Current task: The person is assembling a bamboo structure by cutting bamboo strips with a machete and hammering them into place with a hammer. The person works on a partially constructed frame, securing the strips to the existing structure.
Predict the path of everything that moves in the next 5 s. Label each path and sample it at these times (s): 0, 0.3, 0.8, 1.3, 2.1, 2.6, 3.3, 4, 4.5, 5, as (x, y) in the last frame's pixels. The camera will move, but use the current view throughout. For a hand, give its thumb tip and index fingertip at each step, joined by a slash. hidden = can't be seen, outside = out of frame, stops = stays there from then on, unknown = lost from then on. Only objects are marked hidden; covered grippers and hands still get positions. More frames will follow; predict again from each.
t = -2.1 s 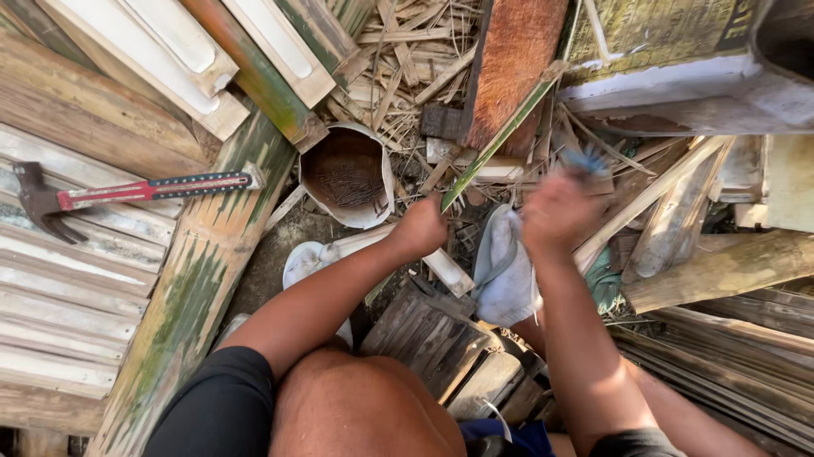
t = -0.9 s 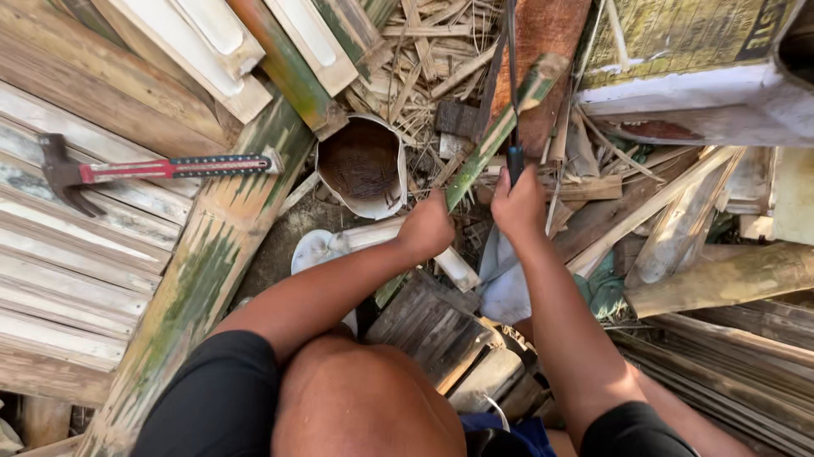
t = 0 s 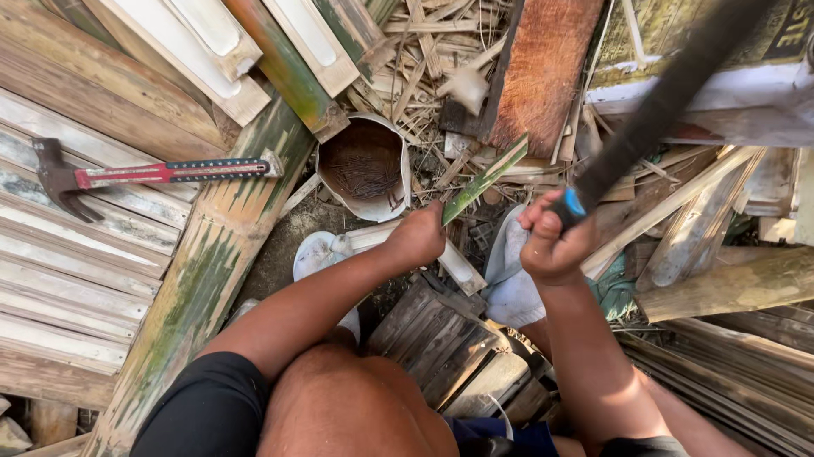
machete with black and blue handle: (668, 99) (529, 89) (526, 85) (543, 93) (524, 75) (572, 84) (455, 56) (209, 439) stops
green bamboo strip: (448, 213) (447, 208) (442, 207) (442, 210) (444, 213) (444, 210) (323, 202) (43, 313) outside outside
left hand: (435, 231)/(434, 219) (432, 229)/(431, 217) (429, 226)/(428, 214) (431, 232)/(428, 218) (433, 230)/(430, 214) (435, 225)/(433, 211) (339, 219)/(321, 167) (67, 303)/(27, 279) (51, 337)/outside (276, 356)/(281, 347)
right hand: (547, 219)/(550, 201) (518, 184)/(533, 190) (511, 184)/(524, 183) (520, 201)/(532, 196) (510, 186)/(526, 186) (528, 193)/(536, 190) (524, 119)/(544, 91) (352, 272)/(354, 257) (141, 340)/(118, 330) (114, 339)/(70, 320)

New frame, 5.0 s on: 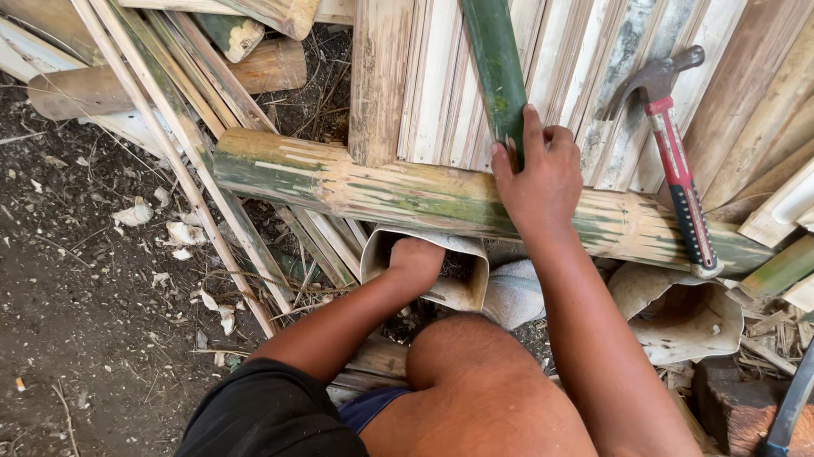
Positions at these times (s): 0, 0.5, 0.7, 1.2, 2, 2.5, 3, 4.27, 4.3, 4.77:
claw hammer with red and black handle: (674, 165) (674, 165) (674, 165) (659, 135) (612, 226) (587, 230) (567, 213) (562, 226) (549, 226) (579, 209)
green bamboo strip: (493, 57) (500, 67) (503, 70) (477, 82) (498, 76) (488, 83) (485, 79) (464, 73) (464, 73) (509, 67)
left hand: (431, 256)/(432, 251) (437, 257)/(439, 251) (434, 262)/(439, 245) (497, 202)/(511, 187) (529, 157)/(526, 155) (523, 157)/(520, 156) (500, 137)/(553, 106) (482, 144)/(535, 91) (482, 144)/(535, 92) (472, 235)/(476, 226)
right hand: (500, 146)/(532, 105) (496, 151)/(531, 104) (499, 154)/(529, 104) (654, 183)/(676, 179) (599, 243)/(593, 247) (575, 242)/(578, 246) (561, 227)/(568, 239) (539, 239)/(549, 238) (537, 237)/(548, 239) (564, 221)/(572, 227)

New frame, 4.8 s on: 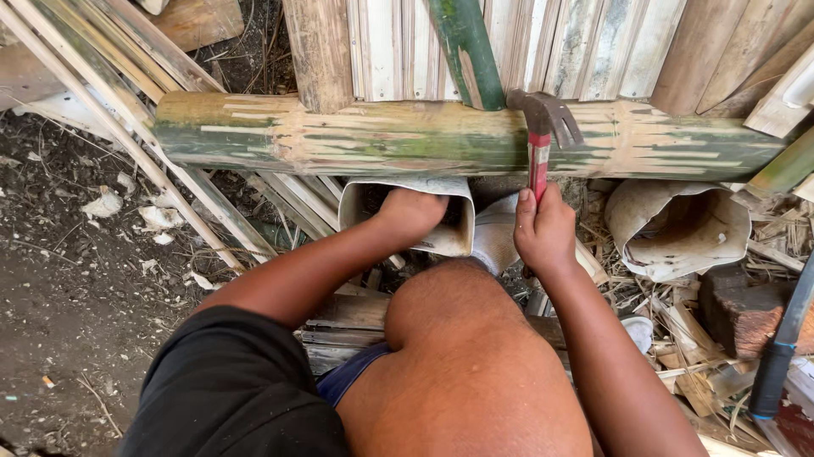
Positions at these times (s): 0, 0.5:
claw hammer with red and black handle: (538, 178) (578, 79)
left hand: (432, 212)/(436, 203) (422, 237)/(418, 222)
right hand: (523, 192)/(531, 197) (564, 134)/(564, 120)

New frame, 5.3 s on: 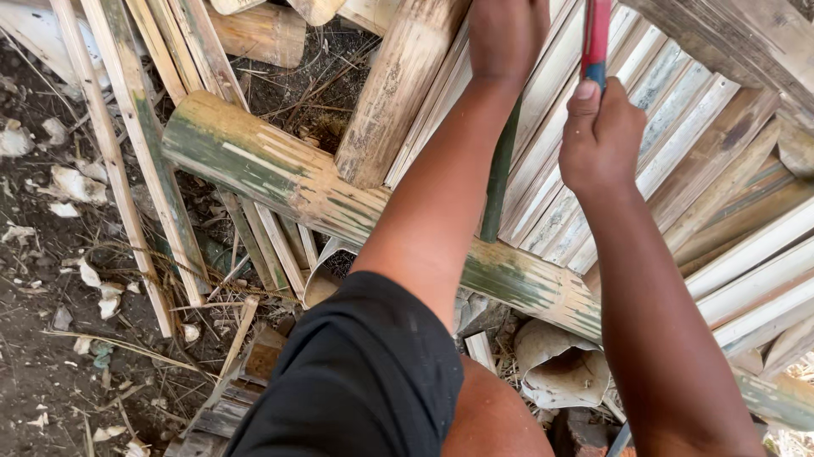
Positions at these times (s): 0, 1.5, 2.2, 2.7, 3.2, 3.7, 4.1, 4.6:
machete with black and blue handle: (621, 439) (621, 439) (621, 439) (621, 439) (621, 439) (680, 337) (651, 350) (647, 356)
claw hammer with red and black handle: (595, 38) (558, 15) (573, 127) (710, 152) stops
green bamboo strip: (506, 133) (490, 135) (416, 135) outside stops
green bamboo strip with pale inner side: (763, 279) (763, 279) (763, 279) (711, 163) (658, 240) outside (684, 378) (658, 370)
left hand: (525, 1)/(526, 1) (534, 24)/(541, 1) outside (325, 101)/(307, 62) (592, 180)/(568, 132) (746, 356)/(733, 322) (599, 341)/(571, 323) (581, 334)/(552, 315)
right hand: (582, 79)/(578, 108) (561, 48)/(572, 90) (567, 184)/(586, 180) (610, 214)/(617, 206) (566, 319)/(566, 309) (601, 352)/(629, 357) (565, 357)/(552, 358) (563, 352)/(561, 353)

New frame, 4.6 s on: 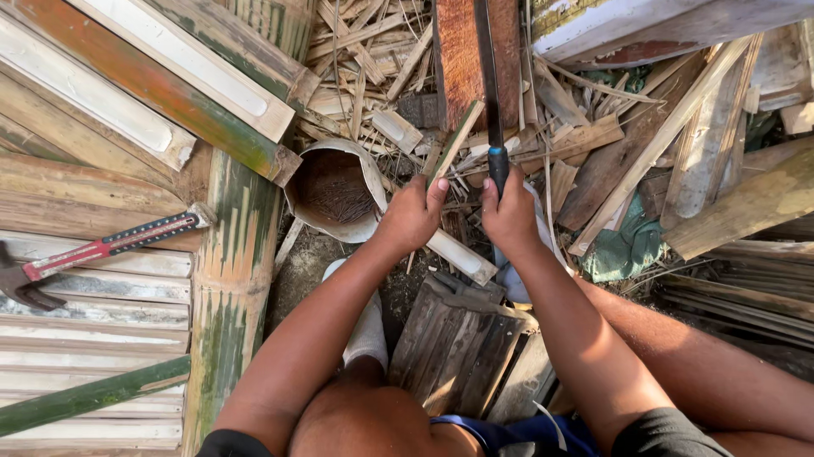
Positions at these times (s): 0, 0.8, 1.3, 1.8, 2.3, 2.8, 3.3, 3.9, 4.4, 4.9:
machete with black and blue handle: (490, 89) (614, 64) (537, 120) (466, 67) (461, 22) (462, 18) (336, 115) (24, 335) (32, 359) outside
green bamboo strip with pale inner side: (436, 180) (427, 176) (429, 178) (431, 175) (430, 161) (422, 163) (5, 392) outside outside outside
left hand: (444, 177)/(428, 188) (443, 172)/(421, 186) (442, 175)/(419, 185) (443, 174)/(419, 180) (444, 166)/(417, 170) (444, 155)/(424, 160) (139, 206)/(128, 224) (93, 372)/(79, 367) (112, 361)/(115, 360) (110, 379)/(106, 378)
right hand: (487, 180)/(499, 169) (508, 194)/(519, 182) (486, 171)/(501, 167) (486, 162)/(501, 159) (480, 147)/(498, 146) (479, 143)/(494, 142) (404, 235)/(419, 226) (238, 344)/(245, 322) (232, 365)/(237, 346) (200, 387)/(207, 362)

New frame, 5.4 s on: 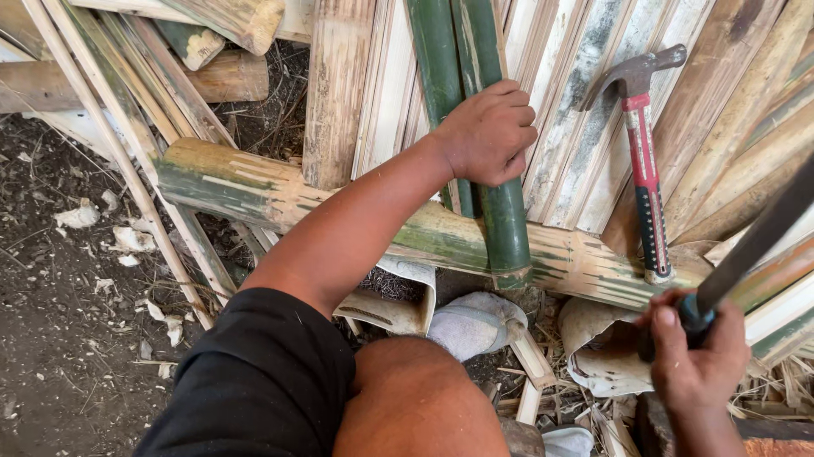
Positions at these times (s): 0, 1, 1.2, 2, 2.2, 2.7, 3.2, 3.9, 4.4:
machete with black and blue handle: (757, 241) (583, 245) (596, 245) (700, 393) (699, 436) (651, 377) (668, 363) (771, 429) (676, 348)
green bamboo strip with pale inner side: (488, 102) (493, 184) (495, 181) (628, 293) (634, 340) (616, 332) (602, 335) (598, 345) (586, 346)
left hand: (519, 152)/(517, 143) (513, 139)/(507, 130) (511, 137)/(503, 130) (638, 325)/(612, 271) (634, 364)/(629, 319) (624, 350)/(626, 317) (576, 341)/(613, 312) (585, 350)/(583, 337) (575, 363)/(563, 336)
right hand: (667, 308)/(677, 302) (660, 278)/(669, 270) (670, 282)/(681, 274) (644, 427)/(641, 428) (642, 448)/(640, 442) (601, 396)/(604, 396) (623, 382)/(629, 383) (702, 425)/(697, 417) (616, 367)/(619, 371)

